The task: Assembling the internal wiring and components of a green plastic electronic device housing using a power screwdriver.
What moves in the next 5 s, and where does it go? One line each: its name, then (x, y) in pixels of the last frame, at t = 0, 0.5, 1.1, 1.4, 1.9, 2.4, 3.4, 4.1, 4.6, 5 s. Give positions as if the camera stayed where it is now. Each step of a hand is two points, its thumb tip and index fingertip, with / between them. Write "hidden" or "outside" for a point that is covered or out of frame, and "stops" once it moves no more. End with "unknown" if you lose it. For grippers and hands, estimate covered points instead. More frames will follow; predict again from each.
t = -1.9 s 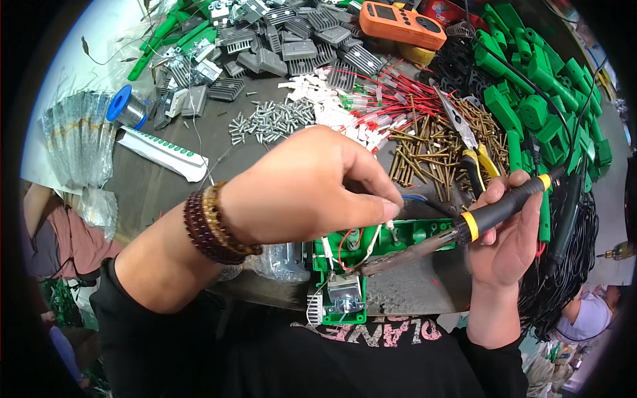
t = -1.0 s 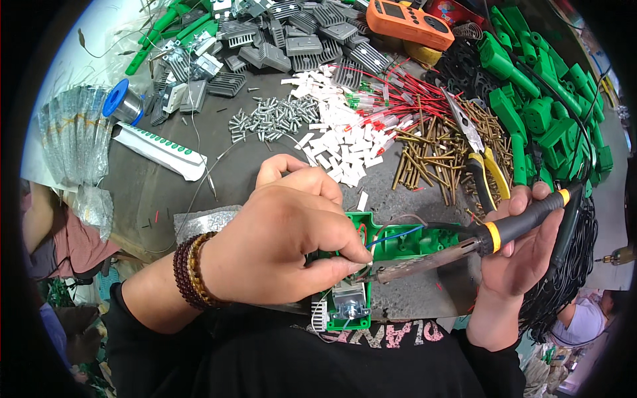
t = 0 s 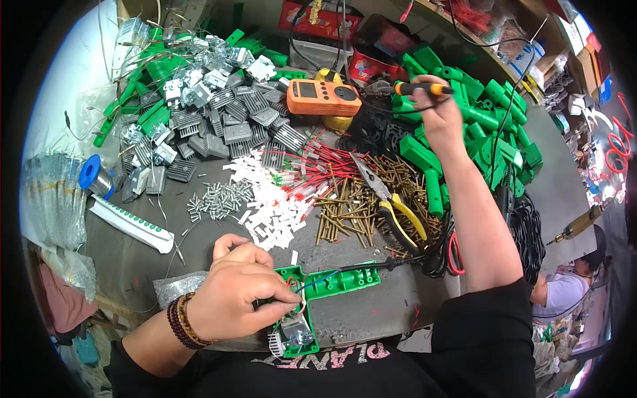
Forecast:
black and yellow soldering iron: (407, 89) (391, 91) stops
left hand: (287, 309)/(287, 305) (289, 305)/(296, 302) (287, 309)/(295, 307) (286, 309)/(295, 307) (275, 315)/(280, 310) (288, 316)/(292, 311) (264, 313)/(274, 305) (268, 309)/(271, 310) (268, 312)/(279, 309) (259, 298)/(277, 286)
right hand: (412, 91)/(416, 79) (348, 339)/(328, 334) (323, 347)/(300, 341) (322, 347)/(301, 342) (312, 352)/(295, 340) (317, 348)/(300, 342) (311, 352)/(307, 346) (306, 362)/(312, 346) (301, 353)/(290, 328) (312, 363)/(294, 332)

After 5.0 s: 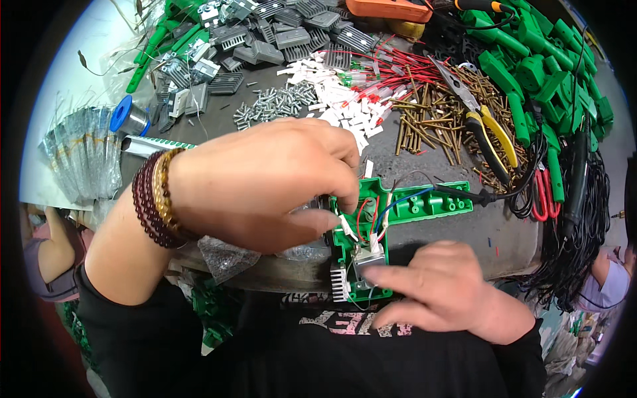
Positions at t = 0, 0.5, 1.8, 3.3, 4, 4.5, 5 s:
left hand: (319, 225)/(345, 208) (325, 245)/(340, 233) (324, 242)/(338, 233) (354, 293)/(354, 268) (351, 307)/(352, 278) (346, 303)/(352, 272) (310, 256)/(364, 264)
right hand: (376, 314)/(362, 272) (372, 295)/(369, 288) (374, 302)/(363, 290) (402, 285)/(403, 243) (412, 260)/(390, 246) (522, 199)/(521, 138) unknown

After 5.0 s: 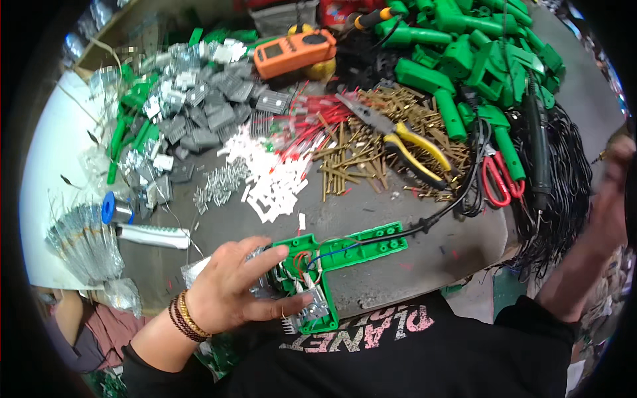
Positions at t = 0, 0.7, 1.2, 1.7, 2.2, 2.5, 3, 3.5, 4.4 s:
green housing half with wiring and bubble-wrapped blade: (303, 269) (296, 283) (305, 277) (303, 281) (299, 280) (300, 279) (300, 284) (301, 287) (296, 275)
black power cord: (423, 225) (423, 225) (405, 247) (403, 238) (398, 238) (398, 240) (399, 232) stops
left hand: (274, 302)/(308, 301) (264, 315)/(297, 300) (325, 345)/(314, 305) (316, 332)/(316, 308) (317, 333)/(314, 307) (318, 333)/(313, 308) (320, 327)/(315, 312) (319, 341)/(312, 310) (319, 327)/(308, 283)

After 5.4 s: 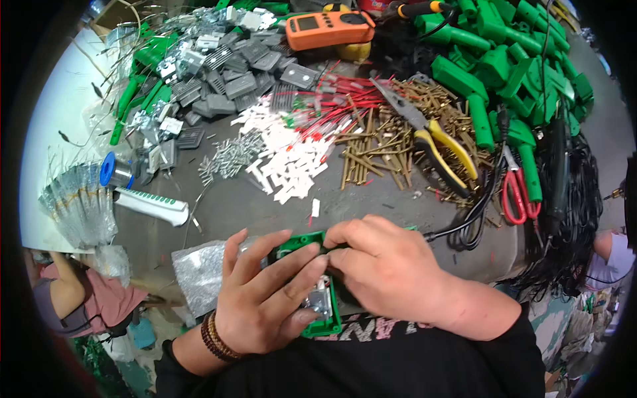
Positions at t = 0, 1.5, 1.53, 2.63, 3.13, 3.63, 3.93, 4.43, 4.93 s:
green housing half with wiring and bubble-wrapped blade: (309, 267) (306, 278) (305, 278) (310, 263) (295, 271) (312, 263) (301, 274) (301, 294) (304, 306)
green housing cover: hidden (479, 270) (461, 270) (400, 253) (366, 262) (371, 261) (350, 261) (332, 270) (328, 274)
left hand: (312, 316)/(317, 266) (318, 312)/(306, 269) (319, 308)/(307, 262) (318, 318)/(318, 301) (313, 322)/(291, 287) (312, 329)/(307, 315) (314, 324)/(297, 320) (312, 318)/(286, 287) (297, 325)/(295, 285)
right hand: (341, 272)/(344, 266) (429, 266)/(426, 204) (427, 267)/(414, 204) (393, 252)/(394, 207) (372, 259)/(372, 221) (376, 257)/(374, 216) (368, 255)/(360, 222) (367, 256)/(349, 226) (335, 332)/(301, 306)

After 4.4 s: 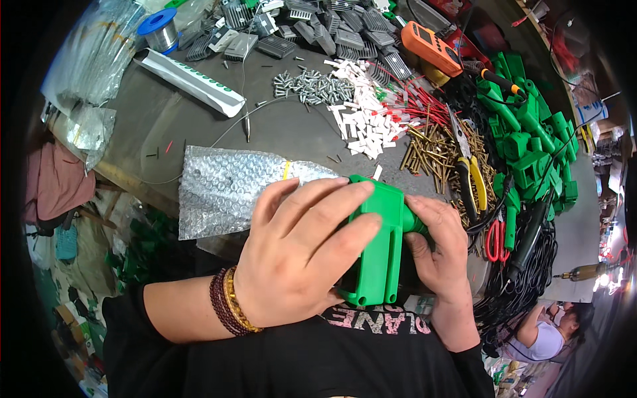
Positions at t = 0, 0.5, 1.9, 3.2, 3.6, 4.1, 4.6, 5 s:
green housing half with wiring and bubble-wrapped blade: (348, 244) (343, 258) (339, 234) (318, 214) (318, 214) (329, 238) (332, 235) (337, 218)
green housing cover: (380, 231) (373, 234) (366, 216) (337, 216) (337, 216) (349, 230) (351, 238) (362, 223)
long brass screw: hidden hidden hidden hidden (446, 274) (417, 234) (405, 227) hidden
long brass screw: hidden hidden hidden hidden (403, 138) (420, 181) (401, 165) (383, 151)
left hand: (347, 273)/(364, 226) (315, 280)/(356, 230) (373, 199)/(366, 176) (401, 146)/(398, 133) (388, 144)/(388, 139) (414, 190)/(417, 184) (401, 203)/(420, 195) (375, 154)/(374, 143)
right hand: (403, 232)/(409, 198) (356, 296)/(346, 256) (407, 330)/(415, 338) (488, 186)/(490, 186) (421, 281)/(420, 273) (410, 251)/(410, 242) (399, 253)/(396, 240) (437, 198)/(443, 190)

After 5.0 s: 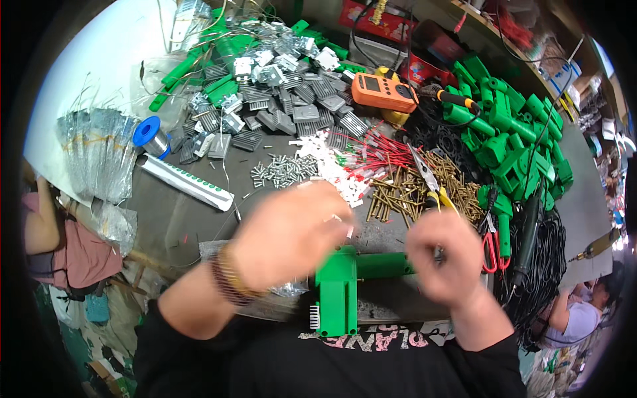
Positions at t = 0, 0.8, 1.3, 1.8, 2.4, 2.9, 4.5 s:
long brass screw: (340, 221) hidden hidden (361, 253) stops
left hand: (336, 224)/(333, 215) (303, 291)/(300, 281) (323, 339)/(325, 330) (314, 335)/(324, 328) (252, 180)/(249, 171) (320, 236)/(318, 230) (357, 216)/(355, 209)
right hand: (399, 246)/(397, 241) (301, 184)/(305, 176) (362, 274)/(353, 268) (374, 341)/(361, 333) (301, 185)/(294, 177) (406, 280)/(409, 269) unknown

